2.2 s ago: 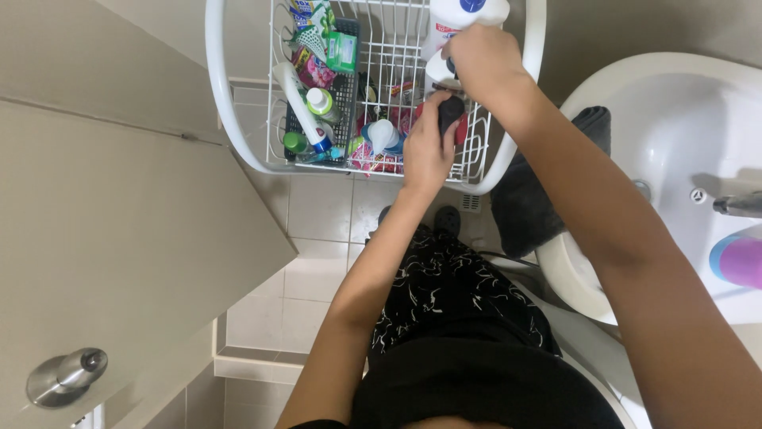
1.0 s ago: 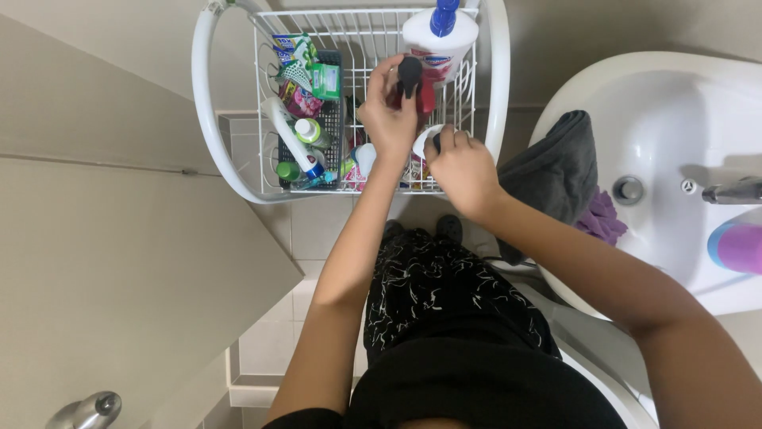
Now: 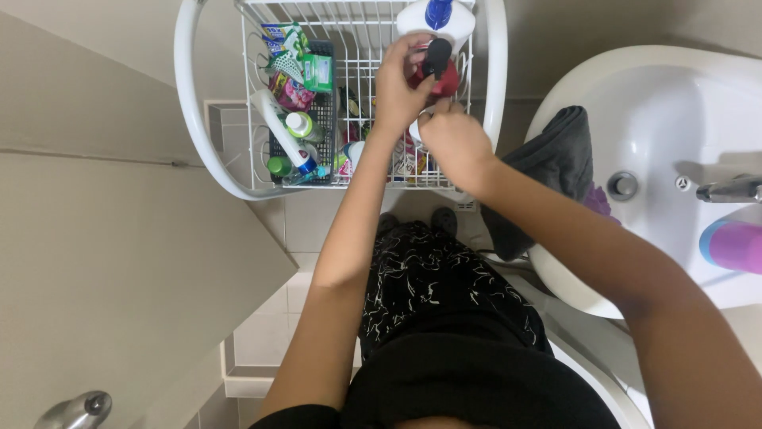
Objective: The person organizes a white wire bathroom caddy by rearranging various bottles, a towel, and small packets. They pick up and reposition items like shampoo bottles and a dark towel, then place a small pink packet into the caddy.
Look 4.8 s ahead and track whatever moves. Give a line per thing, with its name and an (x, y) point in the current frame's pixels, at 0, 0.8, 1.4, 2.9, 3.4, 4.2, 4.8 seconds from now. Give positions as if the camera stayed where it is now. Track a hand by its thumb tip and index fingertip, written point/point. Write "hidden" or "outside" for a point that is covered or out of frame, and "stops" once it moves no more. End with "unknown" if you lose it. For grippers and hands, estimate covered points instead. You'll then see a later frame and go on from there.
blue bottle with white pump: (356, 155) (356, 155) (369, 157) (430, 163) (432, 166) (417, 173) (417, 173)
left hand: (433, 79)/(427, 39) (380, 181)/(317, 147) (391, 168)/(346, 142) (454, 173)/(403, 158) (453, 178)/(404, 164) (408, 208)/(359, 182) (300, 164)/(267, 156)
right hand: (445, 135)/(438, 121) (444, 119)/(427, 109) (421, 216)/(411, 198) (469, 260)/(462, 253) (470, 254)/(461, 246) (423, 240)/(413, 225) (360, 217)/(348, 202)

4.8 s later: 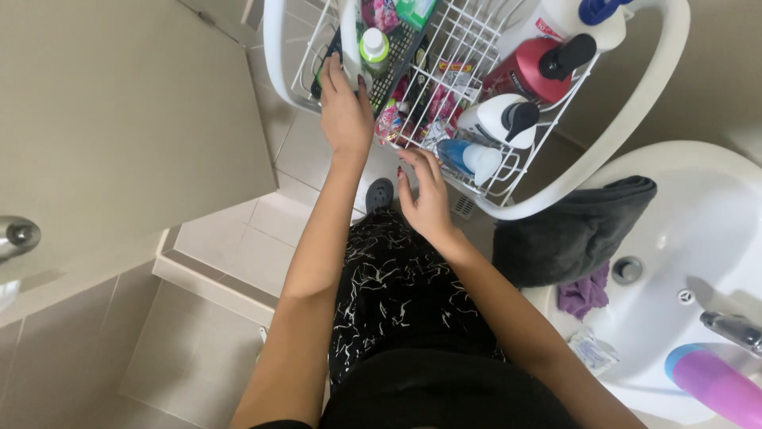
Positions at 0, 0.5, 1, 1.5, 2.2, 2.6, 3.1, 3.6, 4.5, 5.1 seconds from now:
white shampoo bottle with blue cap: (350, 42) (356, 33) (363, 72) (408, 103) (443, 31) (451, 18) (457, 13) (470, 1) outside outside
left hand: (362, 82)/(334, 54) (365, 83)/(339, 45) (368, 117)/(348, 97) (406, 140)/(394, 93) (423, 69)/(385, 2) (407, 94)/(387, 52) (404, 109)/(394, 76) (402, 112)/(399, 85) (395, 127)/(393, 103) (384, 130)/(381, 110)
right hand: (403, 173)/(401, 150) (403, 165)/(402, 141) (406, 198)/(404, 177) (416, 168)/(412, 139) (435, 53)/(449, 28) (440, 7)/(446, 6) (442, 14)/outside (456, 6)/outside outside outside

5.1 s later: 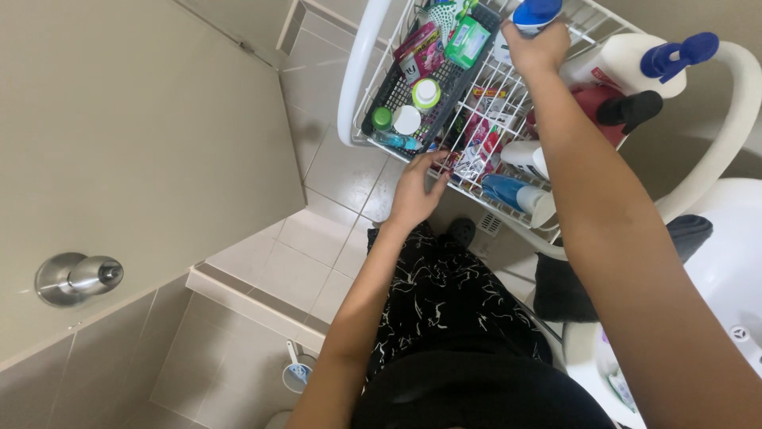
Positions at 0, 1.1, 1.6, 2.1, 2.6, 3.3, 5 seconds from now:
white shampoo bottle with blue cap: (527, 24) (497, 71) (513, 70) (529, 33) (525, 34) (520, 34) hidden
left hand: (447, 174)/(444, 154) (478, 119)/(460, 95) (502, 101)/(515, 101) (484, 141)/(491, 133) (474, 149)/(480, 139) (463, 154)/(471, 146) (455, 150)/(459, 137)
right hand: (507, 24)/(530, 27) (496, 68)/(498, 65) (512, 87)/(529, 76) (543, 43)/(562, 23) unknown

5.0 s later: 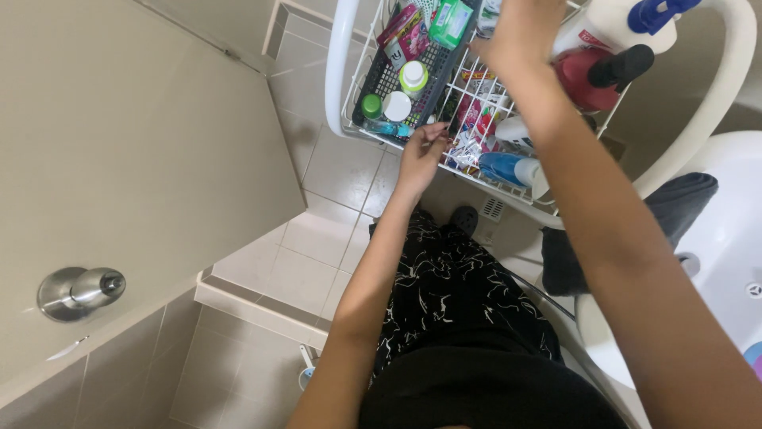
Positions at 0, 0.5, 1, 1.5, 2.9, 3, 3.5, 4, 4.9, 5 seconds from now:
lime green bottle with white cap: (413, 77) (418, 81) (477, 58) (491, 57) (484, 51) stops
clear bottle with green cap: (371, 108) (371, 108) hidden hidden (387, 113) (387, 116) (393, 117) (408, 125) (472, 141) (473, 137)
left hand: (441, 139)/(444, 125) (403, 133)/(397, 113) (402, 116)/(395, 91) (402, 119)/(389, 90) (401, 123)/(369, 98) (394, 119)/(369, 98) (396, 125)/(374, 104) (395, 125)/(387, 113) (413, 129)/(392, 97) (407, 130)/(385, 94)

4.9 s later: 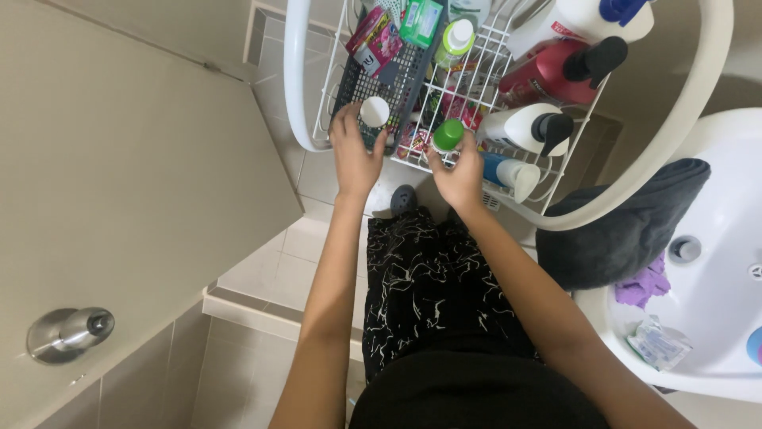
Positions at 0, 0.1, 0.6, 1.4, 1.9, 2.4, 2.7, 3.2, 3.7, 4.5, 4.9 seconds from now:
clear bottle with green cap: (446, 139) (447, 134) (462, 77) (474, 50) (471, 53) (471, 51) (480, 37) (485, 28) stops
small container with round white lid: (375, 112) (375, 112) (375, 112) (375, 112) (375, 112) (375, 112) (375, 112) (375, 112) (378, 107) (353, 114) (352, 131)
left hand: (386, 132)/(360, 102) (381, 133)/(355, 98) (384, 125)/(366, 86) (385, 127)/(365, 89) (385, 128)/(362, 90) (384, 130)/(361, 90) (385, 130)/(361, 90) (384, 123)/(362, 89) (387, 125)/(365, 90) (368, 125)/(336, 100) (363, 144)/(330, 120)
right hand: (430, 149)/(448, 134) (432, 144)/(450, 126) (452, 83)/(472, 69) (466, 61)/(494, 44) (463, 68)/(492, 50) (470, 60)/(498, 39) (480, 50)/(503, 29) (481, 40)/(508, 21) (474, 52)/(520, 31) (373, 131)/(373, 117) (371, 148)/(371, 129)

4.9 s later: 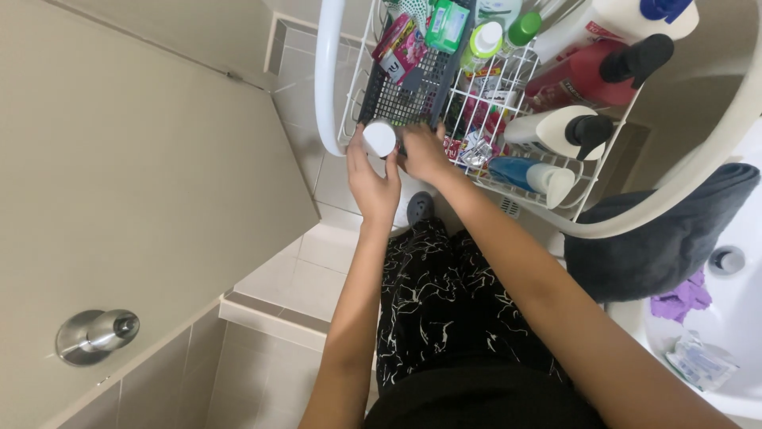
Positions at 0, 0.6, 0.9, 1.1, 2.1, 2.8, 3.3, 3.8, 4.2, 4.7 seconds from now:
small container with round white lid: (380, 138) (384, 149) (403, 138) (415, 136) (418, 146) (395, 128) (392, 124) (386, 127) stops
small clear teal bottle: hidden (434, 105) (480, 92) (501, 86) (522, 71) (425, 125) (414, 148) stops
left hand: (393, 151)/(360, 126) (399, 160)/(366, 137) (414, 150)/(389, 122) (425, 150)/(401, 120) (426, 160)/(406, 126) (398, 142)/(379, 109) (399, 145)/(375, 108) (392, 159)/(378, 122) (400, 178)/(385, 140) (417, 198)/(389, 155)
right hand: (397, 155)/(397, 136) (428, 121)/(442, 101) (464, 106)/(486, 92) (490, 91)/(510, 81) (512, 74)/(539, 64) (421, 134)/(425, 113) (416, 159)/(411, 138) (408, 170)/(408, 140) (413, 182)/(415, 140) (430, 213)/(438, 165)

